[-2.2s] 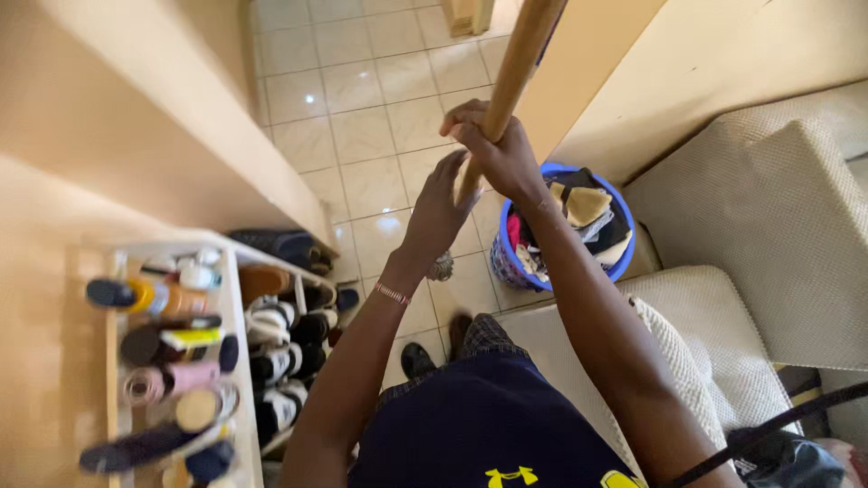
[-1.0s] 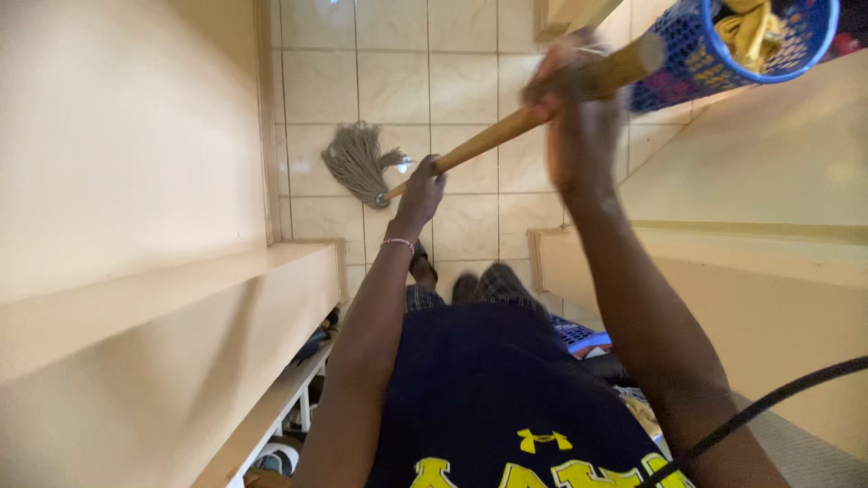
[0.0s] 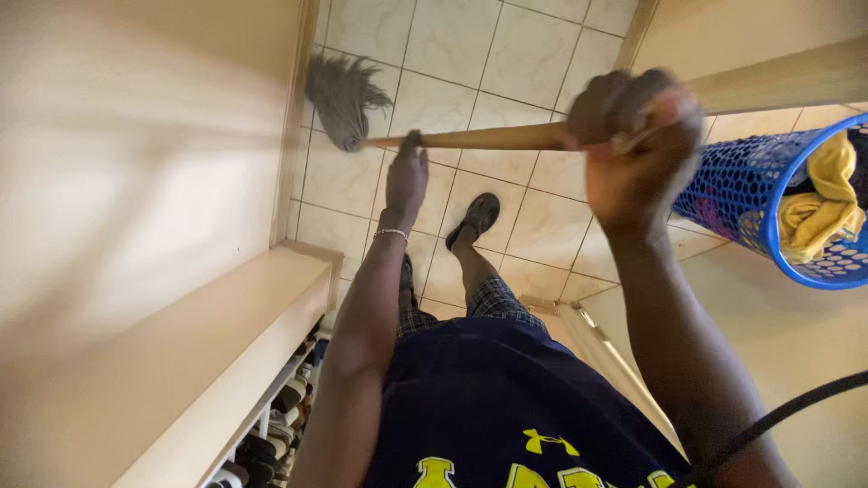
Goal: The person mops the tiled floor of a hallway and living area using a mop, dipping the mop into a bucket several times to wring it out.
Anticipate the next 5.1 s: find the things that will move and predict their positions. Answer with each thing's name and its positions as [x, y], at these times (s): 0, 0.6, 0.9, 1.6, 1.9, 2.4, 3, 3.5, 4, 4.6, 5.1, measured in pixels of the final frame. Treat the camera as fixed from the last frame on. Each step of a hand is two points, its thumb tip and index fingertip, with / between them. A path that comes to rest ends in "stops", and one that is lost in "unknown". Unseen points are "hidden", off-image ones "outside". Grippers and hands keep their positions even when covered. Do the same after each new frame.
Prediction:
string mop with wooden handle: [434, 140] [574, 57] [529, 13] [434, 0] [518, 18] [647, 159] [519, 102] [398, 109] [499, 266] [471, 394] [347, 373]
left hand: [425, 148]/[420, 133] [556, 82]/[552, 61] [534, 38]/[535, 33] [440, 44]/[440, 22] [509, 57]/[508, 29] [636, 172]/[618, 163] [519, 122]/[510, 121] [424, 103]/[410, 109] [514, 207]/[498, 214] [489, 331]/[489, 320] [365, 310]/[360, 304]
right hand: [692, 86]/[626, 147] outside/[801, 174] [594, 107]/[584, 162] [751, 4]/[659, 79] outside/[744, 140] outside/[811, 344] [768, 248]/[662, 290] [603, 101]/[552, 173] [673, 482]/outside outside outside

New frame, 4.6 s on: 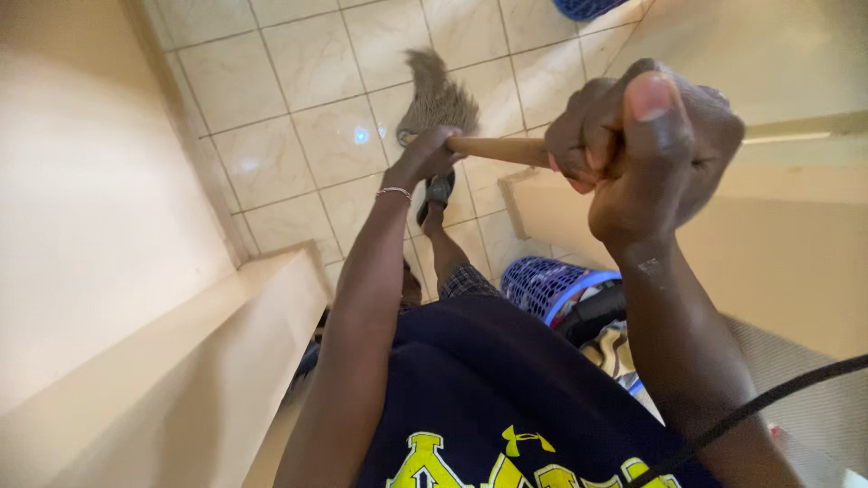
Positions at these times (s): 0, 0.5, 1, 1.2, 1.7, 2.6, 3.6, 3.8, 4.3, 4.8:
string mop with wooden handle: [458, 144] [339, 241] [470, 210] [546, 229] [511, 337] [524, 383] [465, 465] [513, 479] outside outside
left hand: [465, 157]/[459, 147] [342, 223]/[333, 219] [447, 189]/[442, 187] [518, 201]/[512, 198] [496, 283]/[495, 278] [507, 306]/[503, 304] [447, 376]/[438, 380] [489, 382]/[482, 387] [542, 441]/[537, 442] [500, 465]/[494, 462]
right hand: [655, 87]/[606, 159] [429, 214]/[438, 244] [683, 260]/[655, 278] [768, 416]/[701, 367] outside outside outside outside outside outside

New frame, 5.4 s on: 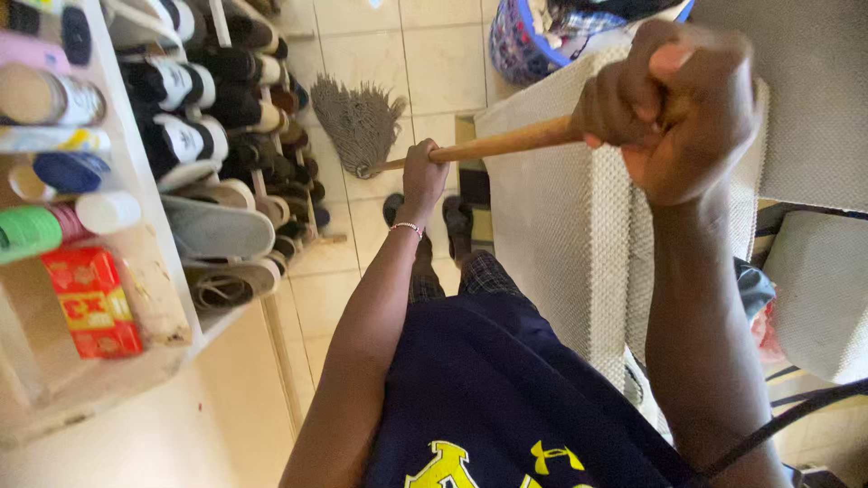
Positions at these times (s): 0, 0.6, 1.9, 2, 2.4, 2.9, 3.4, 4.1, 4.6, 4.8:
string mop with wooden handle: [439, 155] [485, 140] [407, 242] [406, 192] [437, 58] [415, 183] [365, 414] outside outside outside
left hand: [446, 149]/[439, 157] [480, 116]/[472, 125] [423, 196]/[420, 199] [426, 155]/[420, 166] [466, 61]/[463, 59] [445, 149]/[439, 159] [389, 308]/[384, 306] outside outside outside
right hand: [694, 53]/[668, 128] [649, 237]/[655, 266] [596, 330]/[589, 334] [599, 274]/[595, 283] [506, 61]/[539, 118] [504, 148]/[532, 179] outside [313, 487]/[311, 479] outside outside

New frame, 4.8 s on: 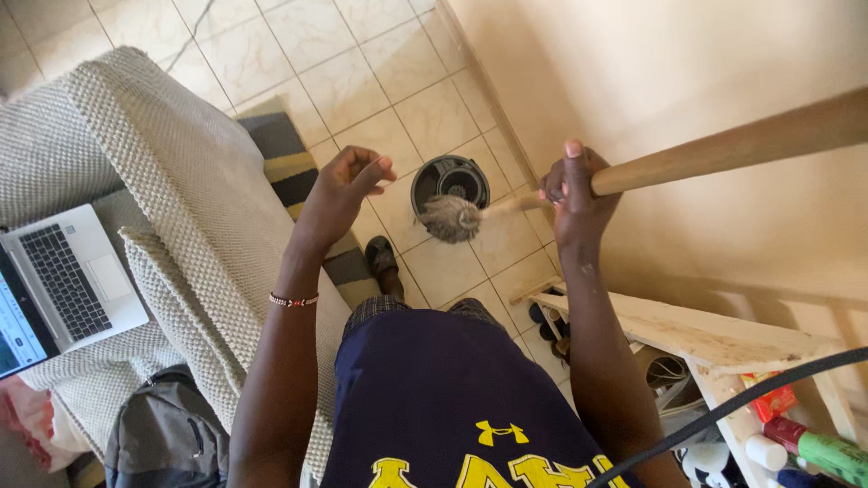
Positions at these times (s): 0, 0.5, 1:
string mop with wooden handle: [549, 197] [493, 132] [536, 121]
left hand: [384, 160]/[383, 167] [363, 159]/[360, 168] [649, 73]/outside
right hand: [575, 142]/[572, 184] [463, 113]/[476, 134] [565, 59]/[525, 103]

